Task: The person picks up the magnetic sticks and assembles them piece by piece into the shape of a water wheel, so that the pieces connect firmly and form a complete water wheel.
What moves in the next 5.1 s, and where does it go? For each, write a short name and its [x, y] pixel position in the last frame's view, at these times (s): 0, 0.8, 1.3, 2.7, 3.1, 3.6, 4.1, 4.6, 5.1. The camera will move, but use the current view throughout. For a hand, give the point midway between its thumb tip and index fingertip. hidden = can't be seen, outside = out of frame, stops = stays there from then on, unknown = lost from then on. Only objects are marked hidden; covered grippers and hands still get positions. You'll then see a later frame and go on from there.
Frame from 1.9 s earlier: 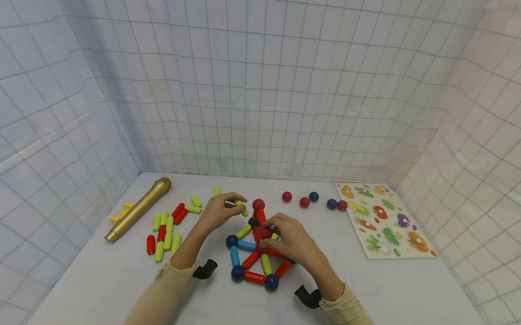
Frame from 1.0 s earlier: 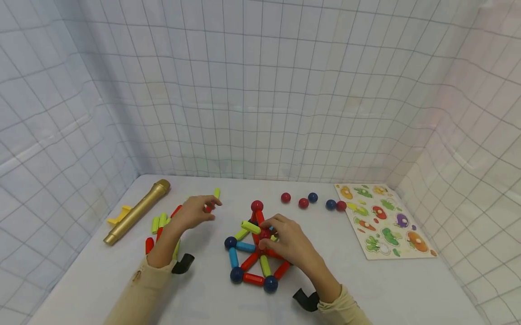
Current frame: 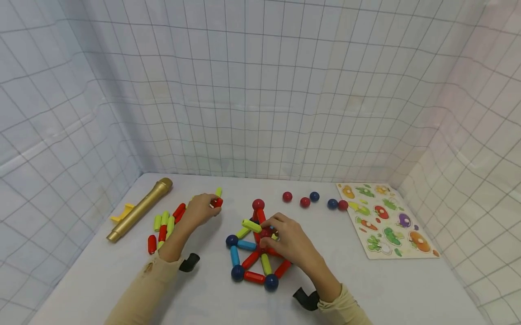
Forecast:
red magnetic stick: [217, 203] [233, 231] [232, 232] [231, 234] [231, 234] [231, 233] [229, 234] [230, 235] [234, 223]
red magnetic ball: [287, 196] [287, 196] [287, 196] [271, 186] [233, 213] [228, 219] [228, 224] [229, 223] [234, 213]
left hand: [212, 204] [228, 233] [228, 235] [226, 240] [227, 239] [228, 237] [228, 235] [225, 242] [227, 230]
right hand: [253, 235] [250, 232] [247, 229] [259, 188] [225, 216] [218, 223] [221, 225] [252, 238] [247, 238]

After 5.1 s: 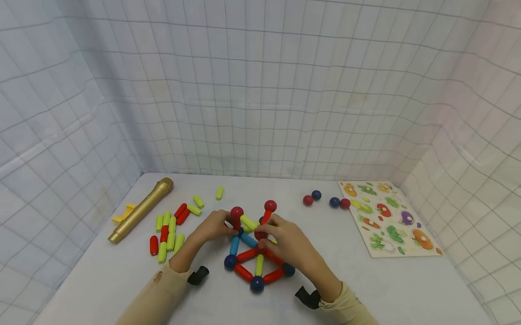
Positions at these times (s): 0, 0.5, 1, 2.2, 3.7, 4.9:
red magnetic stick: [237, 223] [243, 220] [249, 216] stops
red magnetic ball: [237, 213] [250, 205] stops
yellow-green magnetic stick: [219, 193] [219, 193] hidden [247, 226] stops
yellow-green magnetic stick: [174, 259] [174, 259] [174, 259] [174, 259] hidden [230, 235]

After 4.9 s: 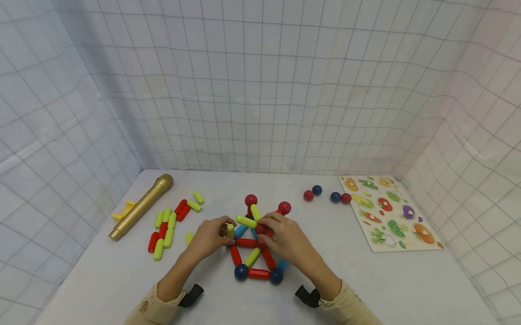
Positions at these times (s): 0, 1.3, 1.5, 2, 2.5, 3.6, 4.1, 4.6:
yellow-green magnetic stick: [256, 212] [255, 213] [255, 213] hidden hidden [257, 214] [271, 209] [276, 209]
red magnetic ball: [251, 200] [250, 201] [250, 201] [250, 201] [250, 201] [251, 200] [276, 202] [280, 203]
yellow-green magnetic stick: [247, 221] [246, 221] [246, 221] [246, 221] hidden [246, 226] [250, 214] [253, 213]
yellow-green magnetic stick: [230, 231] [230, 231] [230, 231] [231, 231] [230, 233] [230, 235] [243, 214] [247, 212]
red magnetic ball: [309, 195] [305, 189] [279, 183] [227, 217] [225, 222] [228, 223] [243, 203] [247, 200]
yellow-green magnetic stick: [195, 206] [195, 206] [195, 206] [195, 206] [195, 206] [195, 206] [195, 206] [211, 211]
left hand: [227, 234] [225, 235] [225, 235] [225, 233] [225, 232] [223, 239] [233, 220] [192, 205]
right hand: [250, 229] [292, 189] [268, 186] [218, 220] [215, 226] [254, 230] stops

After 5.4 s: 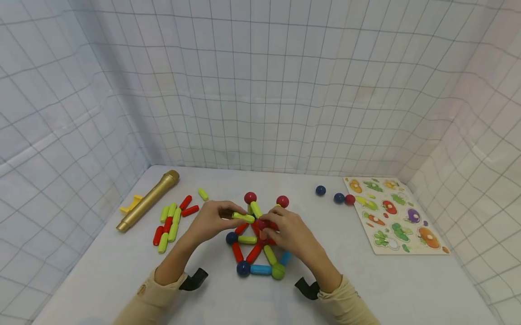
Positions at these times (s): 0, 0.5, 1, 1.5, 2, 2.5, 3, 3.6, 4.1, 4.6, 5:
yellow-green magnetic stick: hidden hidden [197, 229] [208, 230] [233, 225] [233, 229] stops
dark blue magnetic ball: [321, 190] [321, 190] [321, 190] [321, 190] [321, 190] [321, 190] [321, 190] [318, 190] [300, 178] [230, 209] [226, 216]
left hand: [236, 218] [234, 216] [192, 233] [202, 233] [227, 229] stops
right hand: [254, 227] [254, 227] [254, 227] [254, 227] [254, 227] [255, 223] [310, 183] [310, 191] [292, 179] [226, 211] [219, 220]

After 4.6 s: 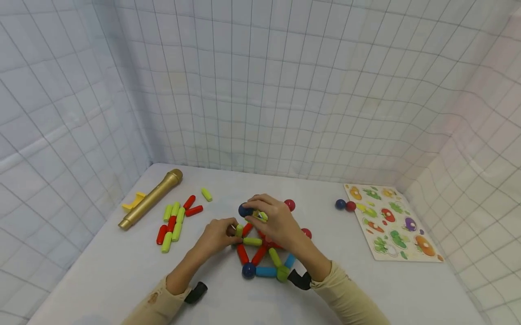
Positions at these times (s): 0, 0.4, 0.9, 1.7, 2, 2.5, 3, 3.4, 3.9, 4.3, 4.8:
red magnetic ball: [290, 205] [290, 205] [290, 205] [283, 206] [283, 206] [284, 206] [284, 206] [284, 206] [284, 206] [284, 206] [279, 203]
yellow-green magnetic stick: [262, 210] [262, 210] [262, 210] [259, 219] stops
yellow-green magnetic stick: hidden hidden hidden [249, 219] [250, 219] [250, 218] [250, 219] [250, 218] [250, 219] [249, 227] [248, 237]
red magnetic ball: [257, 200] [257, 200] [257, 200] [250, 209] [250, 208] [250, 208] [249, 208] [250, 208] [249, 208] [249, 208] [247, 213]
yellow-green magnetic stick: [260, 216] [260, 216] [258, 223] [254, 234] [255, 233] [257, 233] [257, 234] [257, 233] [257, 234] [256, 233] [263, 236]
yellow-green magnetic stick: [239, 231] [239, 231] [237, 237] [234, 247] [236, 247] [236, 248] [236, 248] [236, 247] [237, 248] [236, 247] [244, 256]
dark blue magnetic ball: [245, 210] [239, 218] [238, 225] [235, 236] [236, 236] [237, 236] [237, 236] [237, 236] [237, 237] [236, 236] [245, 245]
red magnetic stick: [194, 210] [194, 210] [194, 210] [194, 210] [198, 211] [205, 211] [212, 211] [232, 220] [239, 223] [241, 222] [245, 228]
left hand: [233, 236] [234, 234] [233, 233] [227, 249] [211, 223] [195, 208] [210, 203] [227, 209] [236, 206] [239, 205] [240, 210]
right hand: [238, 213] [229, 221] [227, 226] [260, 234] [260, 234] [259, 235] [260, 235] [260, 234] [260, 234] [258, 234] [265, 233]

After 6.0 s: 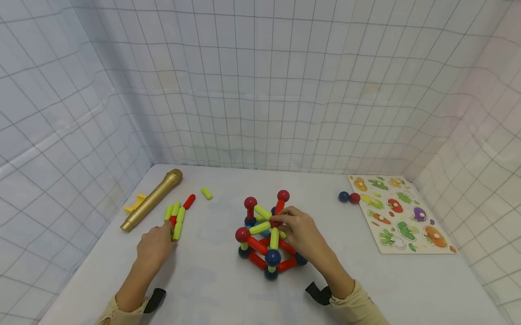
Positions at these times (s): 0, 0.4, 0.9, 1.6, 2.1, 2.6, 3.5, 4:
yellow-green magnetic stick: [263, 212] [263, 213] [263, 213] [263, 213] [263, 212] [263, 213] [258, 216] [266, 230]
red magnetic stick: [250, 213] [250, 214] [250, 214] [251, 214] [251, 213] hidden hidden [257, 257]
red magnetic ball: [251, 203] [251, 204] [251, 204] [251, 203] [250, 203] [250, 204] [244, 212] [258, 245]
yellow-green magnetic stick: [260, 228] [260, 229] [259, 229] [259, 229] [260, 228] [258, 229] [263, 232] [282, 232]
yellow-green magnetic stick: [244, 246] [244, 246] [244, 246] [244, 247] [244, 247] [243, 246] [251, 256] [292, 256]
red magnetic ball: [243, 235] [242, 235] [242, 235] [242, 235] [242, 235] [241, 234] [250, 246] [295, 247]
yellow-green magnetic stick: [272, 268] [272, 269] [272, 269] [272, 269] [271, 268] [270, 269] [286, 265] hidden
dark blue magnetic ball: [273, 258] [272, 258] [272, 258] [272, 259] [272, 258] [270, 258] [288, 254] hidden
red magnetic stick: [257, 246] [257, 246] [257, 246] [257, 247] [256, 246] [255, 245] [268, 249] hidden
yellow-green magnetic stick: [170, 237] [172, 234] [174, 230] [240, 218] [244, 217] [246, 218] [245, 228] [276, 246]
left hand: [164, 238] [164, 239] [182, 223] [232, 211] [236, 213] [241, 214] [238, 210] [248, 245]

